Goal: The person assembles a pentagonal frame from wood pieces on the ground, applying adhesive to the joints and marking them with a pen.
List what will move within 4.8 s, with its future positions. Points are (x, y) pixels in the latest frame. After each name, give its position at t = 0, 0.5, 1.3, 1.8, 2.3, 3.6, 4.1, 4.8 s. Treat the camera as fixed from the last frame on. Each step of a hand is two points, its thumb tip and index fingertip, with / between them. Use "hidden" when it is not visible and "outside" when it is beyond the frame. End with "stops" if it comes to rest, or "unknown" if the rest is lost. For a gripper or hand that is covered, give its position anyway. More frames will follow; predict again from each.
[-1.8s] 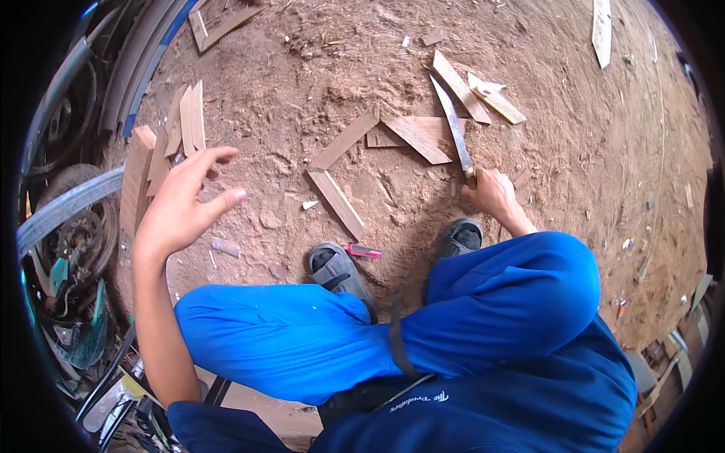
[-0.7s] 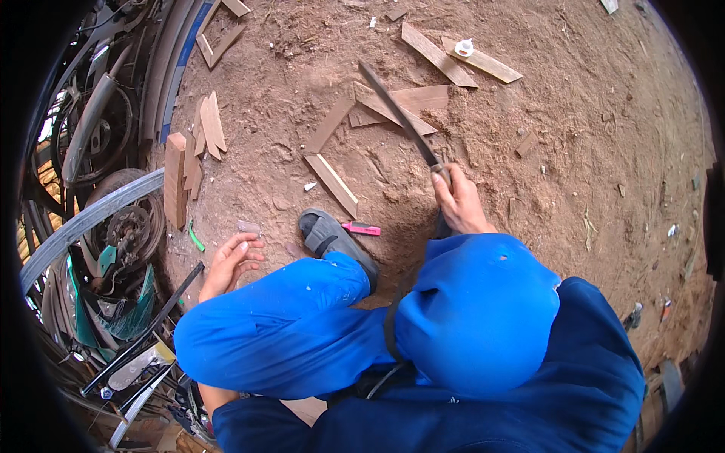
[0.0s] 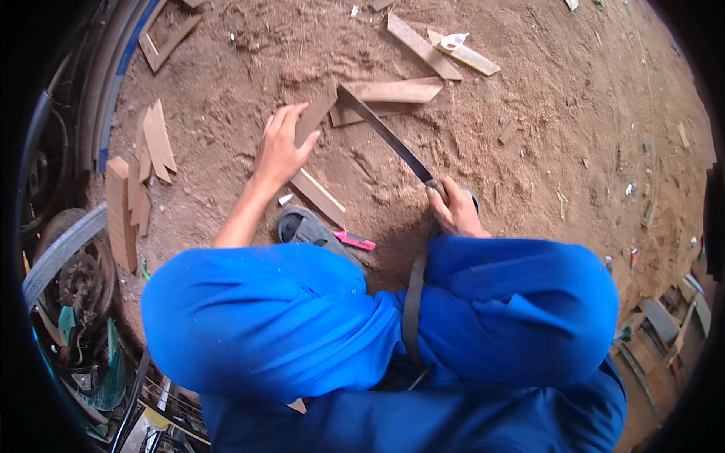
long knife with wooden handle: (403, 152) (439, 111) (435, 95) stops
L-shaped joined wood strips: (313, 118) (310, 129) (299, 140) (299, 140) (299, 140) (299, 140) (345, 100) (328, 107)
mitered wood strip: (397, 92) (388, 97) (383, 91) (370, 96) (370, 95) (378, 48) (380, 102) (383, 104)
left hand: (315, 132)/(306, 105) (311, 148)/(307, 116) (318, 413)/(302, 384) (342, 398)/(325, 381) (324, 406)/(315, 390) (262, 250)/(257, 223) (348, 114)/(334, 90) (336, 106)/(323, 85)
right hand: (428, 192)/(429, 185) (453, 159)/(452, 157) (411, 115)/(404, 88) (400, 113)/(388, 90) (403, 108)/(387, 87) (394, 82)/(391, 64) (401, 124)/(393, 106) (400, 129)/(400, 110)

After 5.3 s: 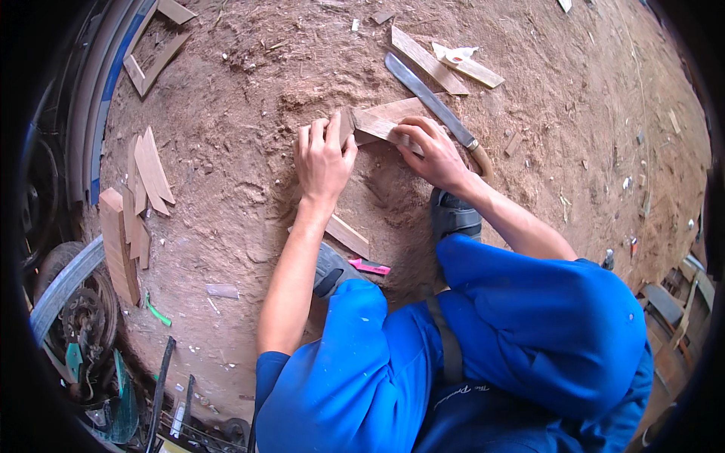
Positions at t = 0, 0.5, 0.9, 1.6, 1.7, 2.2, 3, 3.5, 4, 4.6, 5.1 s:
L-shaped joined wood strips: (343, 127) (334, 131) (327, 129) (328, 130) (327, 130) (329, 130) (356, 135) (373, 141) (376, 145) (386, 137) (384, 136)
mitered wood strip: (379, 127) (374, 128) (366, 122) (364, 123) (363, 122) (364, 124) (390, 138) (405, 147) (406, 153) (413, 147) (411, 146)
left hand: (349, 137)/(337, 114) (344, 136)/(332, 112) (339, 134)/(324, 108) (338, 134)/(325, 106) (338, 134)/(325, 107) (340, 134)/(327, 106) (364, 144)/(358, 113) (379, 151)/(374, 120) (381, 154)/(378, 123) (387, 150)/(388, 118) (388, 147)/(388, 116)
right hand: (402, 147)/(397, 131) (396, 146)/(389, 129) (389, 141)/(379, 122) (388, 139)/(380, 125) (388, 139)/(379, 124) (388, 143)/(380, 130) (409, 161)/(404, 145) (422, 171)/(418, 154) (423, 177)/(421, 160) (427, 174)/(425, 157) (425, 173)/(426, 156)

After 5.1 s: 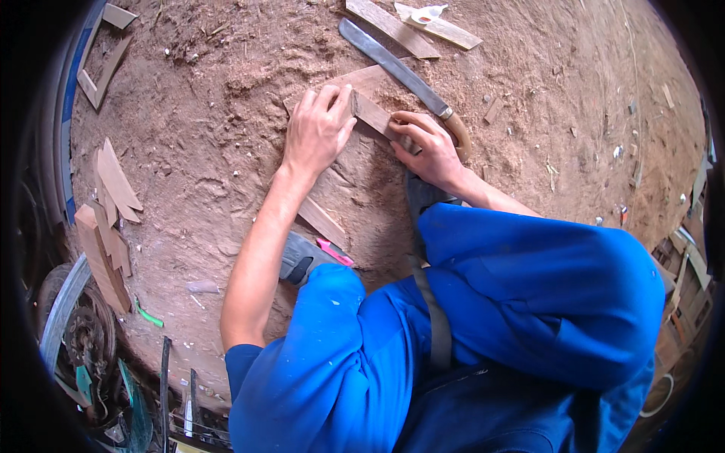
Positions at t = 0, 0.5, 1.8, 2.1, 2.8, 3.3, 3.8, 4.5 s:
L-shaped joined wood strips: (346, 109) (286, 170) (244, 145) (246, 144) (246, 143) (257, 133) (263, 129) (263, 130)
mitered wood strip: (377, 118) (376, 116) (346, 97) (343, 96) (344, 95) (343, 93) (353, 98) (367, 116)
left hand: (351, 121)/(347, 87) (357, 110)/(348, 85) (320, 96)/(323, 62) (321, 97)/(321, 62) (324, 96)/(317, 65) (341, 100)/(323, 83) (345, 111)/(341, 90) (339, 118)/(337, 95)
right hand: (395, 146)/(394, 128) (390, 141)/(387, 116) (351, 117)/(350, 87) (350, 118)/(351, 86) (348, 116)/(350, 88) (350, 114)/(350, 86) (352, 116)/(351, 89) (356, 77)/(343, 62)

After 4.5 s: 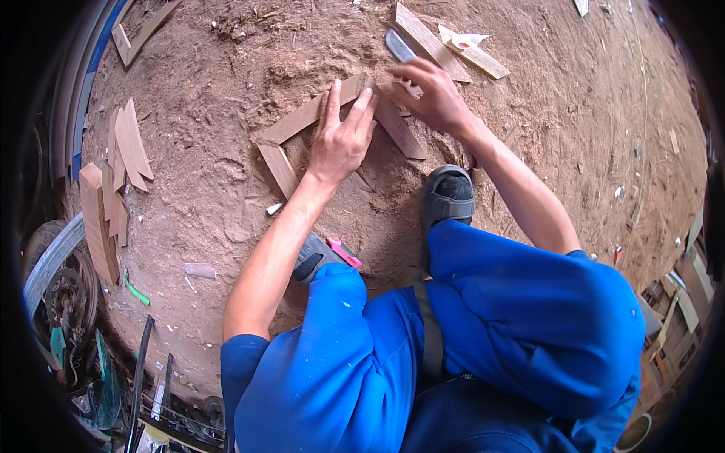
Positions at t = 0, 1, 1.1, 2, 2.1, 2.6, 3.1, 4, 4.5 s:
mitered wood strip: (397, 126) (398, 130) (398, 130) (400, 134) (403, 136) (399, 130) (400, 133) (392, 114) (387, 109)
right hand: (393, 87)/(383, 71) (369, 85)/(361, 75) (367, 84)/(359, 76) (376, 108)/(366, 86) (377, 108)/(366, 86) (371, 98)/(358, 71) (386, 102)/(377, 77) (384, 116)/(373, 80) (380, 117)/(373, 80)

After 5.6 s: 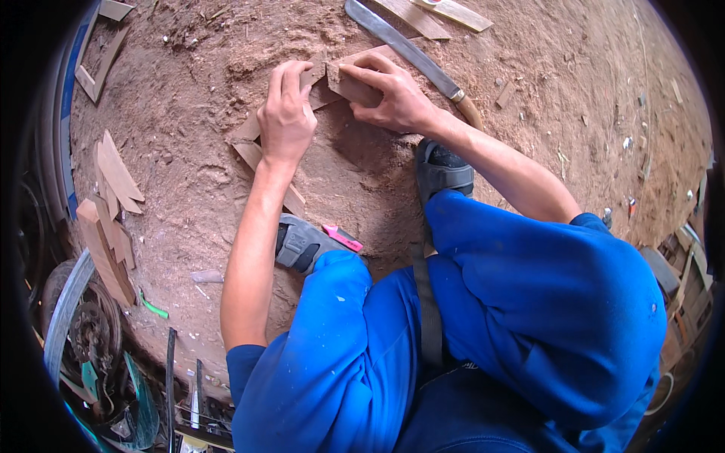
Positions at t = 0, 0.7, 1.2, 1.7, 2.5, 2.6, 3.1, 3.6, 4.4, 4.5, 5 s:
L-shaped joined wood strips: (249, 129) (248, 131) (254, 123) (252, 125) (251, 126) (252, 126) (250, 126) (252, 126) (268, 111) stops
mitered wood strip: (358, 88) (372, 105) outside stops
mitered wood strip: (412, 15) (412, 15) outside (373, 28) (348, 76) (349, 77) (348, 78) (348, 78) (377, 99) stops
left hand: (306, 85)/(308, 63) (304, 88)/(306, 66) (305, 91)/(316, 54) (301, 91)/(309, 46) (306, 86)/(316, 50) (306, 86)/(317, 50) (305, 87)/(317, 51) (314, 86)/(317, 51) (330, 99)/(339, 65) stops
right hand: (354, 105)/(340, 66) (375, 117)/(356, 84) (380, 3)/outside (380, 42)/(370, 13) (358, 103)/(353, 67) (356, 103)/(352, 66) (354, 102)/(350, 63) (354, 102)/(351, 63) (349, 45)/(337, 29) (349, 22)/(331, 5) (342, 52)/(331, 42)

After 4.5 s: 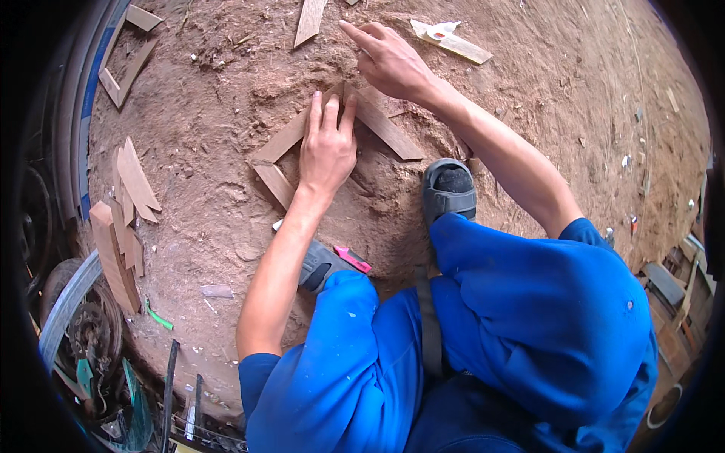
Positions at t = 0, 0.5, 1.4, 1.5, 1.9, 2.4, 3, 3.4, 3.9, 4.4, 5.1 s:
mitered wood strip: (386, 129) (388, 128) (392, 134) (392, 135) (393, 138) (398, 143) (378, 116) (378, 116) (377, 118) (380, 118) (388, 129)
right hand: (365, 57)/(349, 40) (358, 84)/(347, 74) (351, 93)/(343, 84) (349, 96)/(342, 86) (355, 105)/(341, 92) (361, 116)/(343, 95) (371, 127)/(363, 93) (370, 125)/(362, 93) (370, 126)/(361, 93) (373, 117)/(361, 90) (359, 84)/(352, 74)

